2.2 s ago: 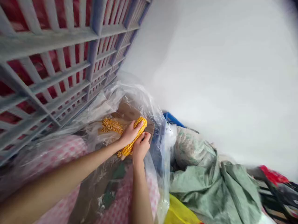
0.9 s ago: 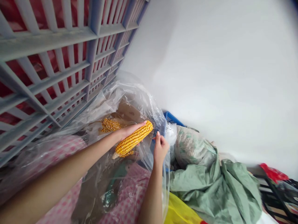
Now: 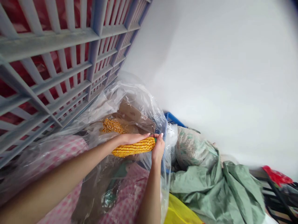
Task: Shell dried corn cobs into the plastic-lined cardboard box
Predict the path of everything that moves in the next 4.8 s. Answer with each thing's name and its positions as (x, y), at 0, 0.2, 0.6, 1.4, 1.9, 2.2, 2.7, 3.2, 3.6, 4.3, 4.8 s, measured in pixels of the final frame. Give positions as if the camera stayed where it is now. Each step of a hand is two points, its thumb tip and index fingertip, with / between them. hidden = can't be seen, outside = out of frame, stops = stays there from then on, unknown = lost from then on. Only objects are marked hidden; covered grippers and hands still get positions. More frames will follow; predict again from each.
dried yellow corn cob: (134, 147) (133, 149) (132, 149) (131, 152) (130, 151) (132, 151) (134, 152) (133, 150) (132, 148) (129, 153) (134, 155)
left hand: (151, 135)/(152, 145) (150, 137)/(151, 142) (148, 139)/(151, 143) (147, 142)/(148, 145) (146, 142)/(145, 148) unknown
right hand: (162, 134)/(151, 138) (162, 134)/(151, 141) (160, 134)/(151, 143) (156, 135)/(153, 145) (157, 134)/(153, 146) (166, 133)/(154, 142) (166, 133)/(158, 138) (166, 132)/(158, 136) (162, 132)/(154, 136) (157, 132)/(154, 143) (165, 132)/(160, 142)

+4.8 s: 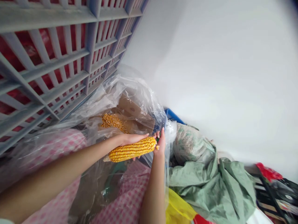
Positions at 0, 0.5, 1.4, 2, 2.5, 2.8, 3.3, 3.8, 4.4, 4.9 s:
left hand: (149, 133)/(146, 152) (147, 130)/(146, 144) (149, 134)/(146, 151) (147, 130)/(146, 145) (147, 134)/(143, 150) (148, 133)/(147, 151) (146, 129)/(146, 144) (146, 131)/(147, 148) (146, 130)/(148, 142) (146, 130)/(147, 147)
right hand: (164, 128)/(159, 137) (159, 127)/(150, 131) (157, 127)/(155, 135) (161, 128)/(154, 132) (162, 129)/(156, 136) (162, 129)/(160, 137) (159, 127)/(150, 131) (160, 128)/(157, 135) (160, 127)/(152, 132) (162, 129)/(157, 134)

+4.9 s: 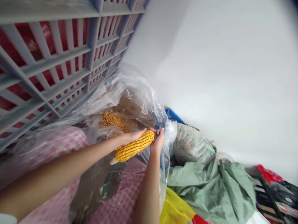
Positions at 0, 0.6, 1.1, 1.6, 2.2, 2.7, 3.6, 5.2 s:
dried yellow corn cob: (135, 146) (133, 148) (138, 132) (137, 134) (137, 134) (137, 135) (137, 136) (136, 133)
small green-handled metal pick: (156, 136) (155, 134) (154, 132) (154, 135) (155, 137) (155, 137) (156, 139) (149, 134)
left hand: (147, 129)/(147, 146) (146, 131)/(146, 148) (143, 114)/(151, 128) (144, 115)/(151, 129) (145, 115)/(151, 130) (145, 115)/(150, 132) (146, 117)/(150, 134) (138, 114)/(146, 127)
right hand: (163, 128)/(158, 134) (165, 128)/(157, 133) (158, 134)/(153, 136) (155, 137)/(153, 143) (156, 140)/(155, 145) (156, 141)/(155, 147) (156, 142)/(155, 148) (151, 135)/(150, 142)

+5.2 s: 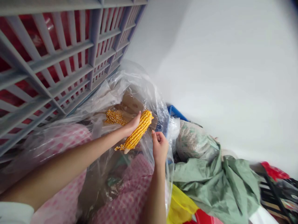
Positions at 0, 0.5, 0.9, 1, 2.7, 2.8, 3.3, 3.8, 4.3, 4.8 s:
small green-handled metal pick: (152, 130) (151, 134) (148, 132) (148, 131) (149, 135) (148, 134) (149, 130) (152, 131) (152, 132) (146, 130)
left hand: (141, 111)/(148, 124) (145, 114)/(149, 125) (142, 114)/(148, 124) (140, 113)/(147, 123) (145, 117)/(149, 126) (144, 115)/(149, 127) (139, 113)/(149, 123) (140, 109)/(147, 122) (145, 110)/(148, 124) (139, 112)/(147, 122)
right hand: (154, 132)/(153, 138) (152, 135)/(153, 142) (150, 134)/(148, 140) (149, 134)/(146, 139) (150, 136)/(152, 144) (150, 136)/(150, 144) (149, 131)/(146, 136) (154, 133)/(153, 140) (153, 134)/(153, 142) (145, 133)/(143, 135)

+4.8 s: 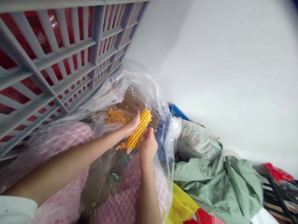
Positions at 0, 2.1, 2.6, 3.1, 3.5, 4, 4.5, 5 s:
right hand: (147, 132)/(144, 133) (150, 131)/(148, 137) (153, 127)/(151, 133) (152, 132)/(154, 140) (150, 134)/(151, 139) (152, 133)/(153, 139) (148, 134)/(149, 140) (147, 132)/(145, 138)

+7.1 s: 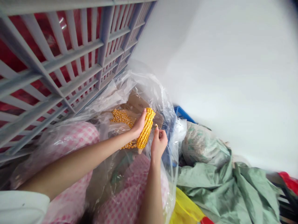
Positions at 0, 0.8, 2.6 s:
right hand: (158, 128)/(155, 134) (156, 130)/(157, 126) (154, 133)/(151, 139)

